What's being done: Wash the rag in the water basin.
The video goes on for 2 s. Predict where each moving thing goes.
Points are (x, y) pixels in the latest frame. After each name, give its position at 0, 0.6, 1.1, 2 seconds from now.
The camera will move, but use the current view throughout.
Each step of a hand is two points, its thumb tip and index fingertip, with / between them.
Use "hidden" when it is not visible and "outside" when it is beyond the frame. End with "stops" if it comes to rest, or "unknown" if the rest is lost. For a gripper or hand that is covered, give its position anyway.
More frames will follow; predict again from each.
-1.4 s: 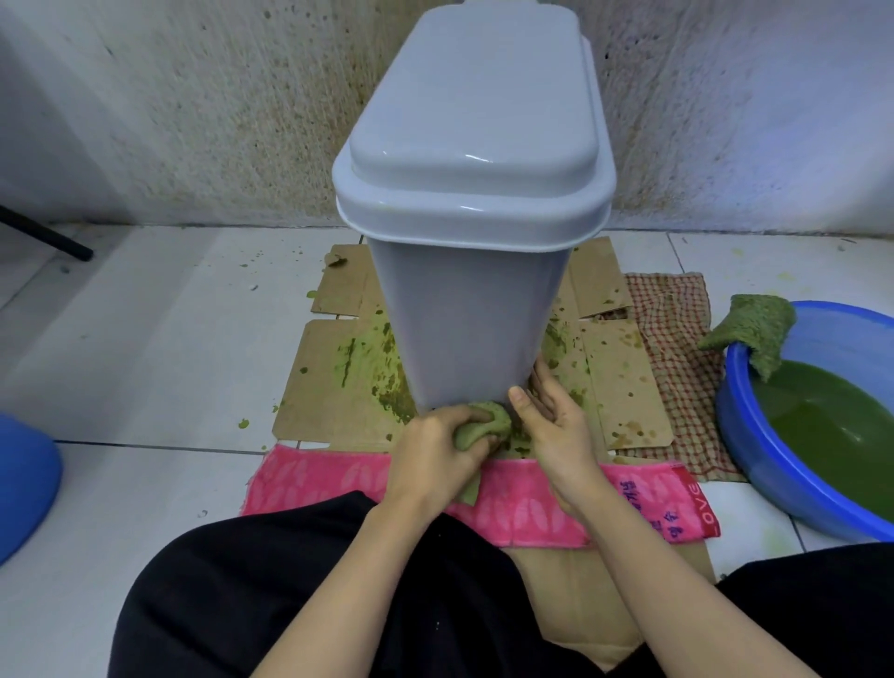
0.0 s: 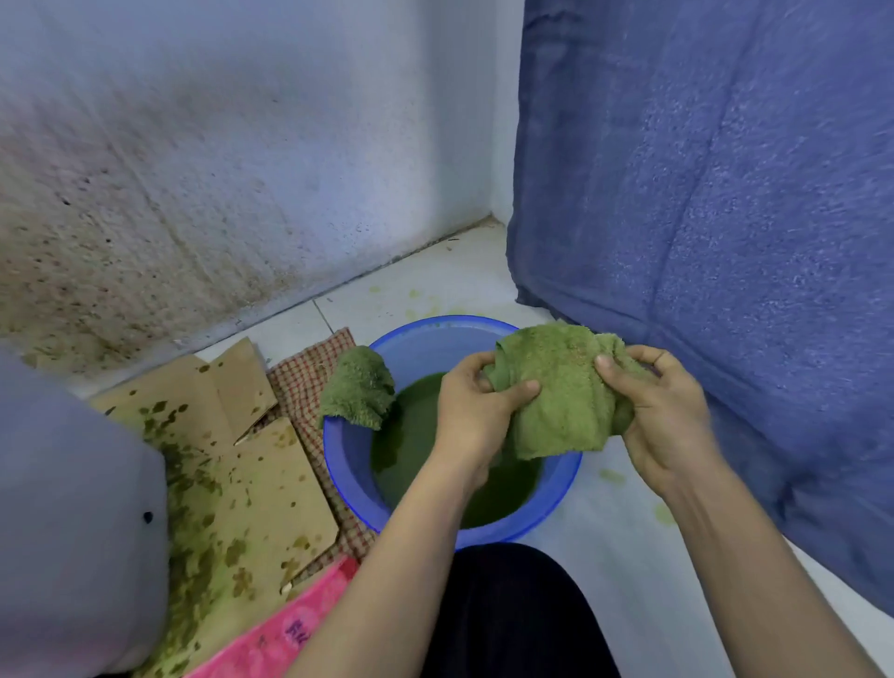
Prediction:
light green rag: (562, 389) (623, 399) (627, 401) (564, 424)
left hand: (536, 388)/(514, 361) (619, 372)/(590, 326) (639, 354)/(623, 344) (529, 374)/(500, 346)
right hand: (595, 359)/(614, 348) (632, 383)/(587, 370) (625, 385)/(596, 362) (616, 407)/(638, 379)

